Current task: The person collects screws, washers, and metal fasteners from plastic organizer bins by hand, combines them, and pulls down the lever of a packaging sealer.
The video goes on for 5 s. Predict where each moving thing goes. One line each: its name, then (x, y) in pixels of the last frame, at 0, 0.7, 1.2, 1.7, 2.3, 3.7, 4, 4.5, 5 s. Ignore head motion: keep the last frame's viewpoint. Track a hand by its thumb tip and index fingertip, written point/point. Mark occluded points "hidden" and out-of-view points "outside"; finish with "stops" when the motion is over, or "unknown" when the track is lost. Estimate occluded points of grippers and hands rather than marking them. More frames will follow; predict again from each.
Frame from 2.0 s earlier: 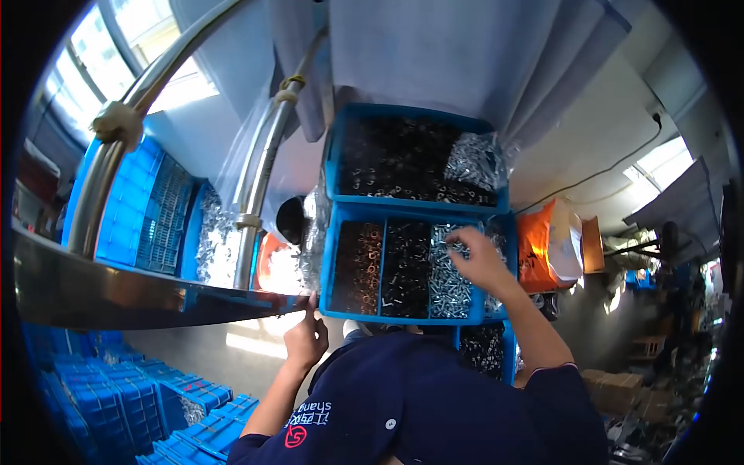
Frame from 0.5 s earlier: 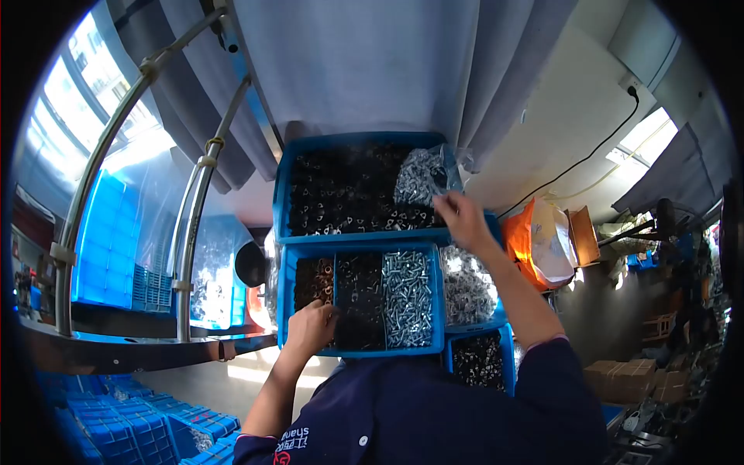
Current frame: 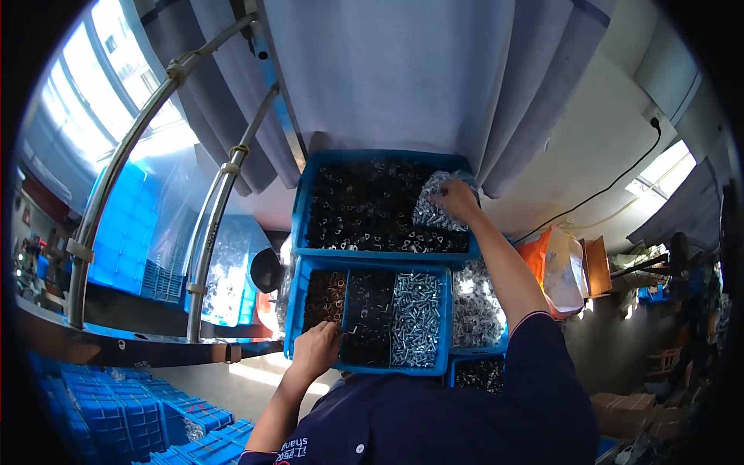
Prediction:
handful of mixed screws and washers: hidden (390, 216) (395, 233) (404, 347) (298, 277) hidden hidden hidden hidden
handful of mixed screws and washers: hidden hidden hidden hidden hidden (408, 336) (409, 341) (454, 329) hidden
left hand: (340, 335)/(336, 335) (343, 352)/(341, 347) (316, 353)/(315, 348) (395, 343)/(402, 336) (290, 380)/(291, 373) (323, 332)/(323, 332) (321, 334)/(322, 328) (343, 354)/(339, 348) (350, 355)/(344, 349)
right hand: (430, 197)/(443, 198) (393, 214)/(394, 218) (395, 229)/(389, 238) (399, 323)/(386, 321) (297, 258)/(288, 269) (404, 346)/(403, 337) (406, 341)/(404, 336) (452, 302)/(451, 323) (452, 198)/(455, 198)

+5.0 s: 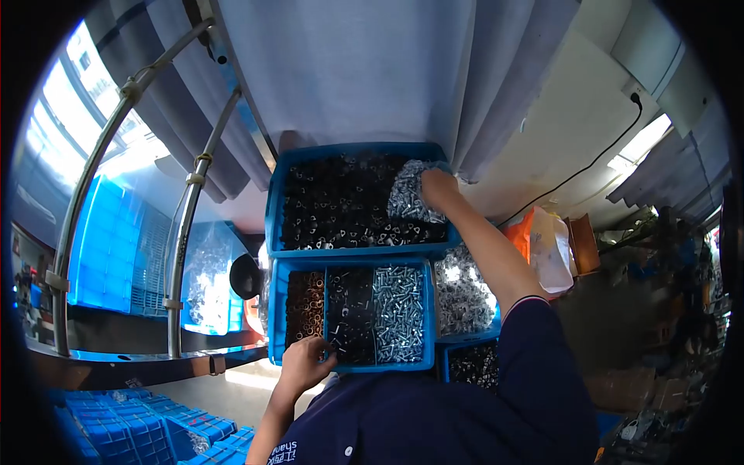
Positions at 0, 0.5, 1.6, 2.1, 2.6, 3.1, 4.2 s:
handful of mixed screws and washers: hidden hidden hidden hidden (319, 241) (393, 341) hidden
left hand: (333, 356)/(328, 350) (339, 361)/(334, 358) (331, 367)/(327, 361) (329, 371)/(324, 365) (317, 369)/(313, 364) (383, 343)/(381, 334) (269, 373)/(258, 347)
right hand: (426, 187)/(430, 187) (425, 208)/(430, 202) (435, 212)/(438, 205) (308, 206)/(321, 220) (321, 233)/(320, 238) (387, 308)/(374, 315) (236, 261)/(233, 254)

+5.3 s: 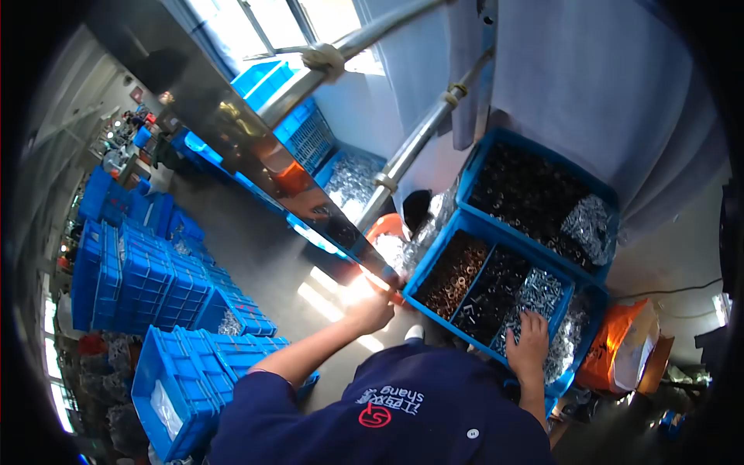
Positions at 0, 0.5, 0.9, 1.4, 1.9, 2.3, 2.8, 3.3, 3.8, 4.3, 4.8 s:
clear plastic packaging film: (409, 99) (409, 99) (409, 99) (409, 99) (403, 49) (390, 66) (388, 98) (391, 116) stops
handful of mixed screws and washers: hidden hidden hidden hidden hidden hidden hidden (548, 334) (545, 325) (550, 299) (554, 275)
left hand: (390, 312)/(393, 290) (351, 282)/(358, 271) (378, 308)/(394, 285) (358, 297)/(370, 279) (384, 93)/(364, 97) (353, 115)/(345, 111) (361, 150)/(347, 153) (307, 187)/(299, 184) (438, 294)/(442, 289) (461, 282)/(451, 282) (449, 269)/(450, 275)
right hand: (512, 333)/(523, 316) (511, 336)/(523, 318) (511, 336)/(524, 319) (511, 337)/(522, 321) (514, 339)/(518, 329) (517, 337)/(517, 327) (523, 332)/(524, 328) (556, 325)/(553, 321) (547, 303)/(540, 318) (592, 243)/(597, 243) (621, 236)/(615, 242)

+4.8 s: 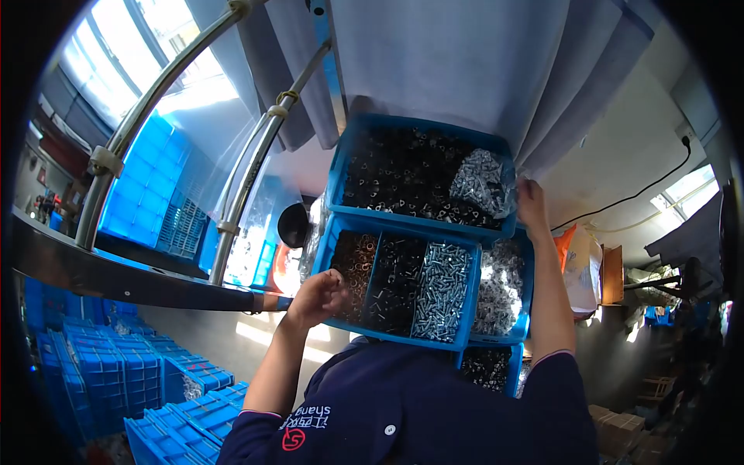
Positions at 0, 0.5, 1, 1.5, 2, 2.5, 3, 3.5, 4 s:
clear plastic packaging film: (215, 157) (215, 157) (215, 157) (215, 157) (215, 157) (215, 157) (215, 157) (215, 157) (208, 119)
handful of mixed screws and washers: (446, 249) (442, 225) (439, 251) (434, 280) (447, 301) (374, 244) hidden hidden hidden
left hand: (335, 277)/(338, 283) (382, 283)/(377, 271) (372, 281)/(369, 282) (420, 287)/(422, 278) (434, 298)/(442, 288) (312, 342)/(312, 337) (304, 328)/(297, 297) (272, 325)/(270, 317) (190, 129)/(169, 122)
right hand: (518, 182)/(513, 189) (434, 204)/(432, 220) (407, 172)/(412, 171) (437, 262)/(424, 266) (457, 283)/(446, 282) (379, 222)/(366, 228) (312, 198)/(300, 195) (445, 298)/(438, 278) (440, 312)/(436, 304)

